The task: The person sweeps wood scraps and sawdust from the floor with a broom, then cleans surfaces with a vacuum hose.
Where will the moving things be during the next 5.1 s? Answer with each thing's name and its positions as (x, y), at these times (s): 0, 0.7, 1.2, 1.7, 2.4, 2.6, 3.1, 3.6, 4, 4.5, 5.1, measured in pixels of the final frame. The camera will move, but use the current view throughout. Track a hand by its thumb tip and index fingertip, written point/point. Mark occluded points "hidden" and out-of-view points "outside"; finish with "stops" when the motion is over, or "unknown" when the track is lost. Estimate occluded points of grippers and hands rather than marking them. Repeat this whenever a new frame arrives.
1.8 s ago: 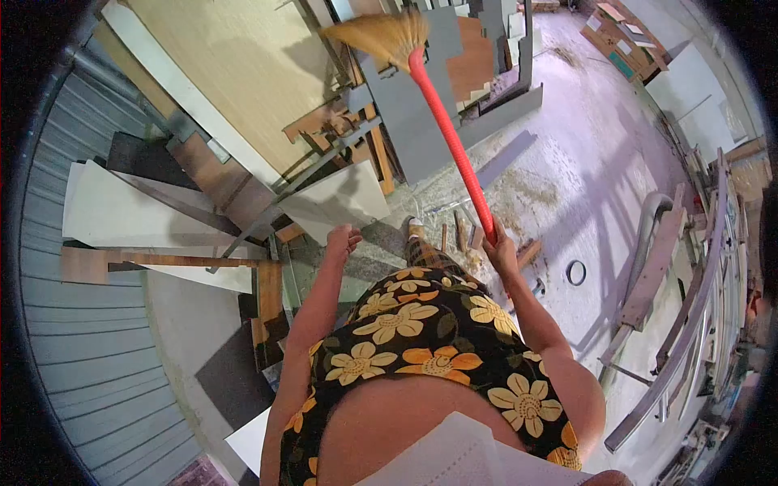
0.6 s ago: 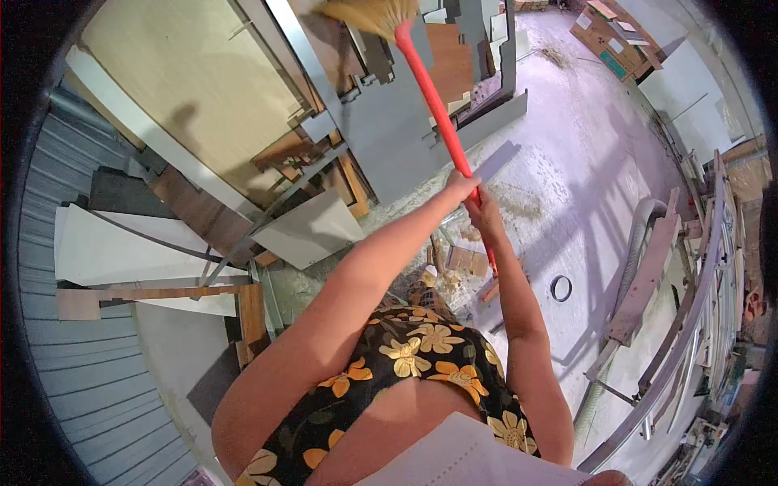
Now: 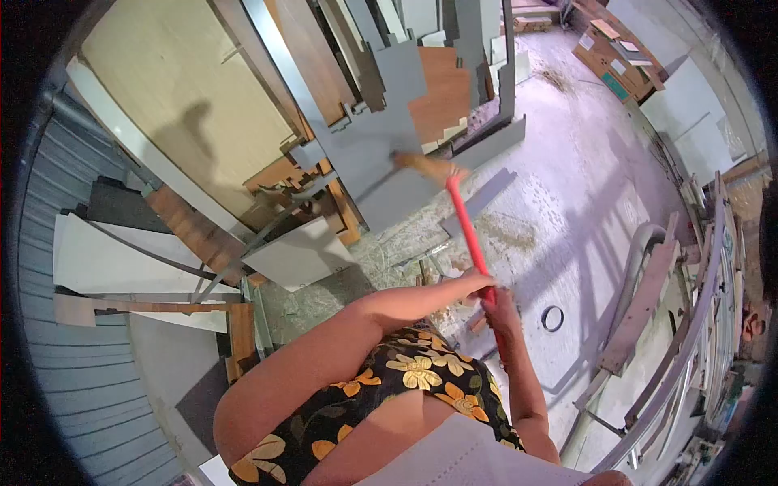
straw broom with red handle: (467, 226) (409, 115) (456, 81) (517, 44) (589, 35) (603, 22) (613, 7) outside outside (598, 101) (590, 9)
left hand: (495, 280)/(488, 283) (455, 194)/(450, 196) (497, 208)/(490, 208) (561, 154)/(554, 149) (616, 117)/(610, 114) (626, 96)/(622, 93) (626, 70)/(620, 65) (613, 38)/(609, 38) (599, 48)/(595, 50) (640, 140)/(639, 143) (622, 85)/(616, 81)
right hand: (484, 302)/(485, 292) (450, 222)/(460, 197) (487, 236)/(503, 217) (559, 175)/(569, 158) (614, 133)/(619, 124) (622, 111)/(627, 105) (623, 80)/(622, 79) (605, 8)/(602, 7) (575, 24)/(574, 23) (591, 125)/(591, 128) (602, 40)/(599, 39)

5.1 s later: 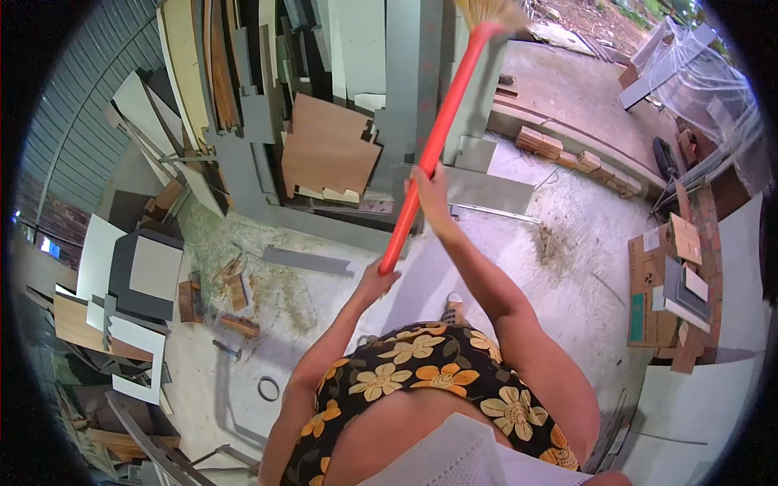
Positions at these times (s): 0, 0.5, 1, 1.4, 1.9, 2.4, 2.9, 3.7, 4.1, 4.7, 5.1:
straw broom with red handle: (456, 95) (481, 122) (478, 212) (505, 86) outside (501, 14) (487, 89) (416, 83) (366, 6) outside (339, 43)
left hand: (400, 274)/(401, 261) (470, 217)/(473, 235) (456, 287)/(454, 300) (464, 262)/(458, 263) (522, 114)/(521, 129) (506, 111)/(515, 132) (474, 234)/(474, 250) (433, 279)/(433, 286) (384, 167)/(391, 178) (339, 11)/(349, 28) (306, 141)/(308, 159)
right hand: (416, 168)/(423, 166) (462, 164)/(465, 167) (450, 245)/(452, 247) (464, 179)/(469, 173) (527, 45)/(526, 28) (496, 66)/(497, 61) (466, 182)/(468, 179) (415, 222)/(417, 212) (366, 109)/(368, 105) outside (317, 94)/(321, 97)

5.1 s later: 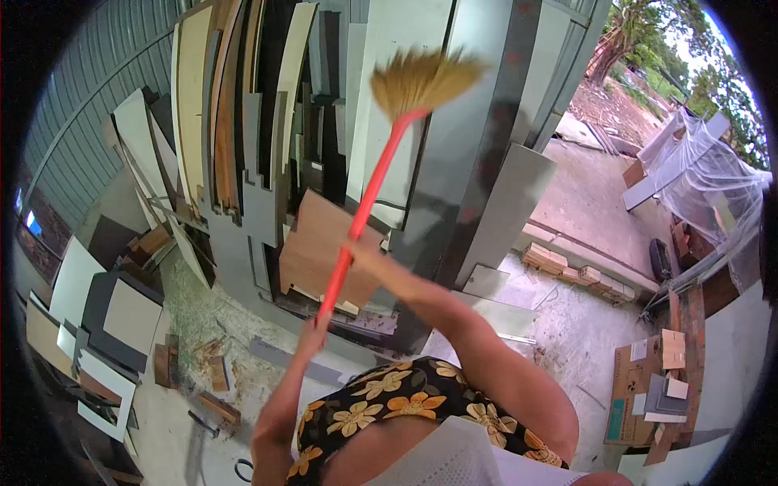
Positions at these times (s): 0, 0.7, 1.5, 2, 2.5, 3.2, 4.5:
straw broom with red handle: (379, 174) (318, 169) outside (325, 215) (299, 152) outside (339, 199)
left hand: (328, 313)/(328, 330) (309, 338)/(312, 346) (344, 39)/(348, 60) (309, 304)/(308, 314) (301, 306)/(300, 311) (444, 47)/(438, 65) (316, 351)/(312, 347)
right hand: (342, 239)/(346, 241) (298, 270)/(299, 268) (336, 28)/(335, 32) (307, 276)/(308, 279) (285, 259)/(290, 255) outside (318, 250)/(326, 249)

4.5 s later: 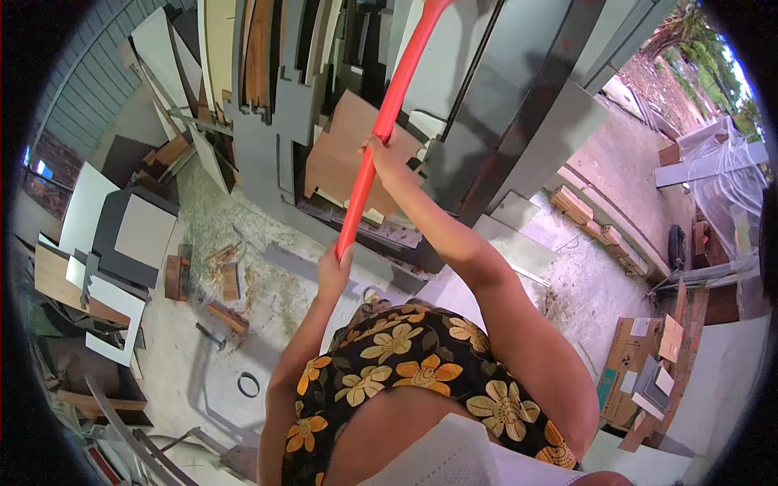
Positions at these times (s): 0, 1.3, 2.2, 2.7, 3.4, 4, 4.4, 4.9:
straw broom with red handle: (399, 85) (297, 164) outside (263, 106) (241, 111) outside (341, 19) (320, 51)
left hand: (351, 247)/(346, 243) (267, 254)/(264, 255) (236, 99)/(240, 107) (242, 173)/(245, 186) (213, 205)/(220, 213) (246, 64)/(250, 66) (314, 80)/(317, 85) (291, 89)/(292, 102)
right hand: (369, 135)/(377, 135) (270, 219)/(275, 221) (237, 65)/(243, 62) (249, 150)/(251, 155) (225, 173)/(229, 176) (257, 26)/(260, 32) (319, 59)/(324, 69) (315, 83)/(313, 92)

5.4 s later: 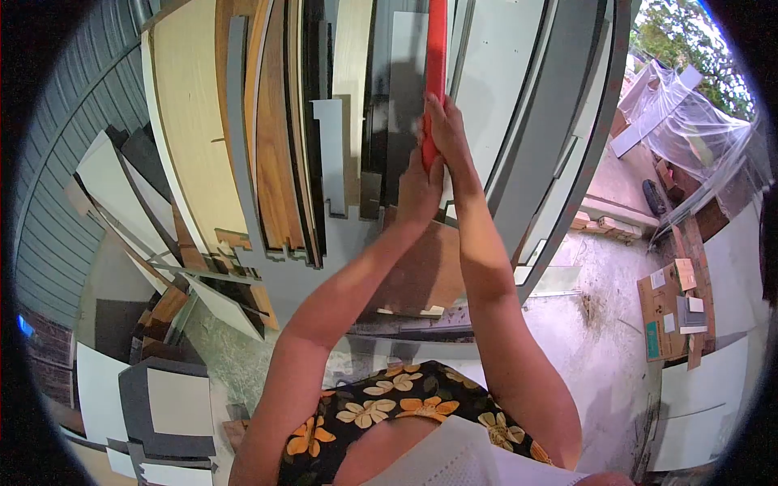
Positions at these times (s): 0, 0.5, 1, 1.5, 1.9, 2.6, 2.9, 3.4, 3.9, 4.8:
straw broom with red handle: (436, 36) (405, 207) (313, 61) (265, 167) (270, 99) (453, 57) (521, 110) (475, 293) (465, 189) (365, 277)
left hand: (441, 155)/(427, 145) (384, 310)/(384, 314) (301, 278)/(298, 264) (281, 332)/(289, 323) (291, 308)/(296, 299) (376, 319)/(366, 279) (376, 307)/(372, 286) (336, 331)/(333, 325) (311, 350)/(312, 349) (301, 387)/(305, 385)
right hand: (430, 97)/(425, 108) (385, 265)/(383, 273) (299, 204)/(299, 209) (272, 263)/(279, 264) (273, 232)/(278, 233) (438, 121)/(421, 130) (514, 171)/(505, 183) (477, 340)/(472, 349) (472, 309)/(468, 313) (457, 341)/(460, 334)

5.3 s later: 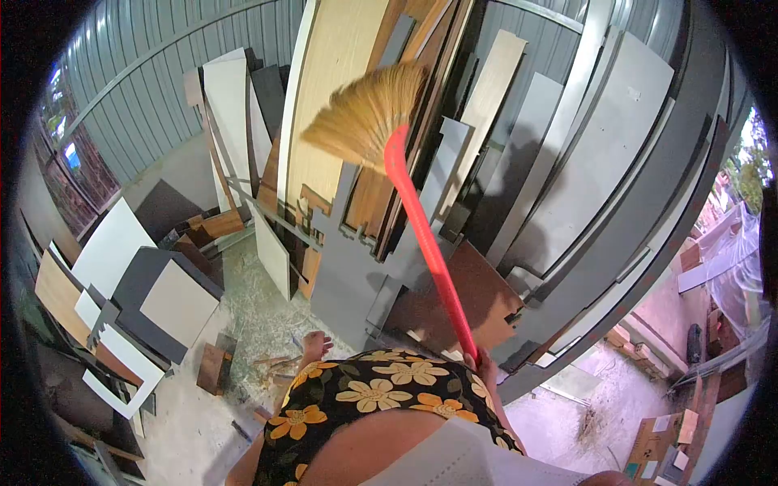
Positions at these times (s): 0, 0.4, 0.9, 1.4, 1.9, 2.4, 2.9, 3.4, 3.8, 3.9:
straw broom with red handle: (422, 228) (453, 109) (418, 5) outside (268, 158) (163, 254) (197, 367) (203, 448) (213, 441) (211, 436)
left hand: (322, 332)/(323, 333) (308, 347)/(310, 349) (381, 226)/(372, 203) (386, 81)/(374, 80) (238, 280)/(232, 265) (201, 363)/(191, 342) (215, 420)/(215, 414) (210, 431)/(212, 431) (220, 420)/(223, 421) (223, 415)/(226, 416)
right hand: (467, 356)/(471, 351) (480, 249)/(477, 249) (400, 89)/(406, 83) (378, 28)/(385, 27) (268, 151)/(270, 155) (173, 253)/(176, 256) (213, 369)/(217, 371) (222, 448)/(224, 446) (233, 440)/(235, 438) (234, 435)/(235, 433)

